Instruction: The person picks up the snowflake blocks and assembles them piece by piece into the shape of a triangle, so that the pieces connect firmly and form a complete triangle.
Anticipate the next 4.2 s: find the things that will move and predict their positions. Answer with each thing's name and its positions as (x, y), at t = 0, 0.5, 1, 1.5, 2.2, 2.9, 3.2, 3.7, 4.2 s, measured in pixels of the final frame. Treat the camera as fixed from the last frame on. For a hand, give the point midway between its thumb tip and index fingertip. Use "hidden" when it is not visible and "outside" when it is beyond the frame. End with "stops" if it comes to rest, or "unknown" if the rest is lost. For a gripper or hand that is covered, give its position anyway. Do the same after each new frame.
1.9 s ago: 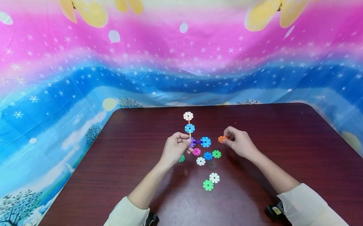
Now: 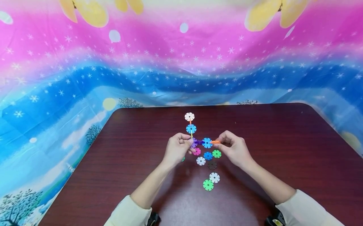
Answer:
orange snowflake block: (216, 142) (215, 140) (210, 137) stops
light green snowflake block: (217, 154) (217, 154) (217, 154) (216, 154) (216, 154) (218, 149) (218, 144) (219, 138) (218, 138)
left hand: (194, 139) (193, 138) (188, 137) stops
right hand: (218, 144) (217, 142) (216, 149) (217, 155) (218, 155) (223, 151) (223, 147) (222, 139) (221, 138)

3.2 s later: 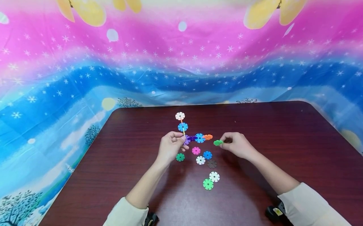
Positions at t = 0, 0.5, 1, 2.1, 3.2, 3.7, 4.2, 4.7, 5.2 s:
orange snowflake block: (208, 137) (209, 137) (210, 138) (208, 138) (202, 133) stops
light green snowflake block: (218, 143) (218, 137) (217, 138) (215, 138) (208, 132) stops
white snowflake block: (214, 176) (214, 176) (214, 176) (214, 176) (214, 176) (213, 176) (213, 176) (216, 175) (218, 163)
left hand: (186, 137) (187, 137) (188, 137) (187, 137) (181, 134) stops
right hand: (222, 146) (222, 138) (220, 137) (216, 140) (215, 171) (215, 177) (216, 179) (219, 174) (222, 163)

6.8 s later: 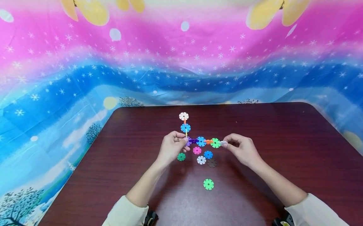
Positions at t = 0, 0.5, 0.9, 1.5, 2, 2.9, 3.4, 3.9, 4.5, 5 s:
multicolored snowflake block assembly: (189, 141) (187, 140) (187, 145) (191, 160) (193, 156) (185, 124) (187, 125) (188, 125) (199, 139) (202, 144)
orange snowflake block: (209, 142) (207, 140) (209, 143) (211, 149) (212, 146) (193, 114) (195, 115) (196, 116) (211, 133) (214, 138)
light green snowflake block: (216, 143) (215, 141) (218, 143) (218, 146) (219, 142) (197, 109) (200, 110) (200, 111) (217, 130) hidden
white snowflake block: (223, 143) (223, 141) (226, 141) (227, 143) (227, 139) (200, 104) (203, 106) (204, 107) (222, 128) hidden
brown snowflake block: (213, 163) (213, 163) (213, 163) (213, 163) (213, 163) (212, 162) (212, 161) (213, 161) (211, 141) (208, 137)
left hand: (189, 139) (186, 136) (181, 133) (177, 135) (177, 132) (170, 127) (172, 128) (173, 128) (188, 136) (196, 142)
right hand: (225, 144) (224, 143) (227, 143) (229, 145) (229, 139) (214, 162) (215, 163) (217, 159) (216, 140) (213, 138)

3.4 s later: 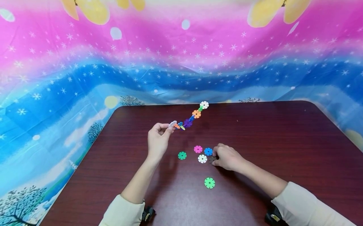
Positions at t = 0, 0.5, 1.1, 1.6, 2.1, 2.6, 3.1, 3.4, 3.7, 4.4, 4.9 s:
multicolored snowflake block assembly: (188, 124) (188, 124) (200, 138) (203, 143) (204, 147) (205, 150) (199, 141) (197, 139) stops
orange snowflake block: (196, 114) (197, 115) (212, 132) (215, 137) (217, 143) (220, 149) (210, 136) (207, 134) (205, 132) stops
light green snowflake block: (201, 109) (201, 110) (218, 129) hidden hidden hidden hidden (213, 131) (211, 130) stops
white snowflake block: (204, 105) (205, 106) (223, 127) hidden hidden hidden hidden (218, 130) (215, 128) stops
brown snowflake block: (213, 160) (214, 160) (212, 140) (208, 136) (208, 139) (208, 139) (202, 133) (197, 131) (195, 129) stops
left hand: (173, 127) (174, 127) (189, 135) (197, 141) (199, 142) (200, 144) (194, 138) (191, 137) (189, 136) stops
right hand: (216, 161) (218, 158) (217, 139) (214, 137) (212, 139) (212, 137) (212, 139) (209, 154) (208, 169) (210, 185) (212, 184)

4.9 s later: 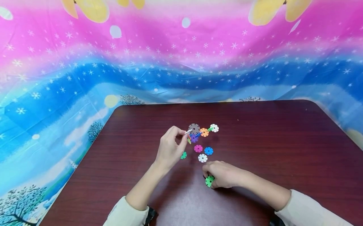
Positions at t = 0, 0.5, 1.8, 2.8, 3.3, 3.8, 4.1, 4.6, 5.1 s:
multicolored snowflake block assembly: (194, 137) (194, 138) (203, 149) (204, 152) (200, 149) (188, 140) (186, 139) (186, 141) (188, 142)
orange snowflake block: (204, 132) (204, 133) (216, 147) (218, 152) (210, 145) (197, 133) (194, 132) (194, 133) (196, 135)
light green snowflake block: (210, 130) (210, 131) hidden hidden hidden (201, 130) (198, 129) (198, 130) (201, 132)
white snowflake block: (214, 128) (215, 129) hidden hidden hidden (205, 127) (202, 127) (202, 128) (205, 130)
brown snowflake block: (194, 129) (194, 129) (205, 140) (206, 143) (200, 139) (186, 130) (183, 129) (184, 130) (186, 131)
light green snowflake block: (210, 181) (209, 171) (216, 139) (214, 141) (209, 137) (192, 124) (188, 124) (189, 124) (192, 126)
left hand: (188, 135) (188, 136) (198, 145) (199, 148) (193, 143) (181, 137) (179, 136) (180, 137) (182, 137)
right hand: (212, 184) (213, 170) (221, 140) (218, 143) (213, 141) (209, 149) (209, 152) (211, 152) (216, 147)

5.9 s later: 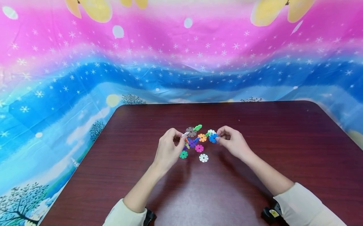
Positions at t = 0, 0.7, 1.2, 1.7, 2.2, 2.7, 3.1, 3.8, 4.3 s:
multicolored snowflake block assembly: (192, 143) (195, 146) (196, 148) (196, 149) (198, 149) (196, 154) (196, 154) (182, 155) (171, 151)
orange snowflake block: (202, 137) (206, 142) (207, 145) (208, 145) (209, 148) (205, 153) (204, 152) (189, 150) (179, 144)
light green snowflake block: (207, 135) (212, 139) (214, 143) (214, 143) (215, 146) (212, 151) (210, 151) (195, 148) (185, 141)
white snowflake block: (211, 132) (217, 139) (219, 143) (219, 143) (220, 146) (217, 151) (215, 150) (200, 146) (189, 139)
brown snowflake block: (191, 132) (196, 135) (197, 138) (198, 139) (200, 139) hidden hidden hidden hidden
light green snowflake block: (197, 128) (203, 131) (204, 134) (206, 136) (208, 136) (202, 139) (199, 139) (185, 136) (172, 133)
blue snowflake block: (214, 138) (214, 132) (212, 133) (213, 133) (214, 134) (208, 137) (206, 137) (192, 133) (178, 128)
left hand: (186, 138) (190, 140) (191, 143) (192, 144) (193, 144) (202, 140) (203, 142) (188, 138) (176, 134)
right hand: (219, 138) (219, 131) (217, 131) (217, 132) (217, 132) (212, 135) (210, 135) (208, 139) (206, 153)

